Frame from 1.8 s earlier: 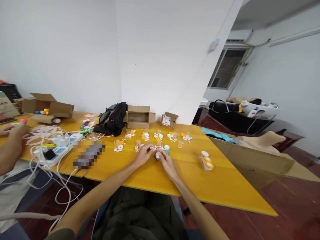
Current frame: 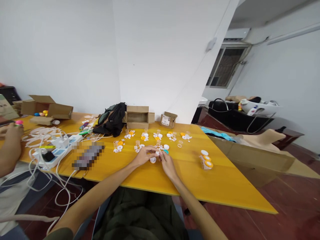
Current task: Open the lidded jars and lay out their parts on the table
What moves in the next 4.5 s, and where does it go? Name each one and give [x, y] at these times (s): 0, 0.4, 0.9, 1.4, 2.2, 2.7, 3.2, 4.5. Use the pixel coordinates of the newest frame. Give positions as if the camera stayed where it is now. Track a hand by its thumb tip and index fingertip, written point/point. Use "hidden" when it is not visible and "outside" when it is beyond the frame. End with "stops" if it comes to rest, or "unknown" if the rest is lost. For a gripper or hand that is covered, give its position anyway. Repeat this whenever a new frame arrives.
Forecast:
small white jar part: [158, 153] [158, 152] [158, 154] [160, 153] [157, 153] [156, 153] [177, 151] [180, 150]
left hand: [159, 155]/[159, 154] [160, 155]/[160, 153] [160, 157]/[160, 154] [160, 155]/[159, 154] [159, 152]/[156, 153] [157, 151]/[154, 150] [157, 150]/[157, 150] [157, 149]/[156, 147]
right hand: [159, 151]/[158, 159] [161, 150]/[159, 159] [163, 149]/[160, 155] [160, 150]/[160, 155] [155, 155]/[157, 153] [154, 156]/[155, 155] [178, 151]/[176, 151] [155, 148]/[155, 150]

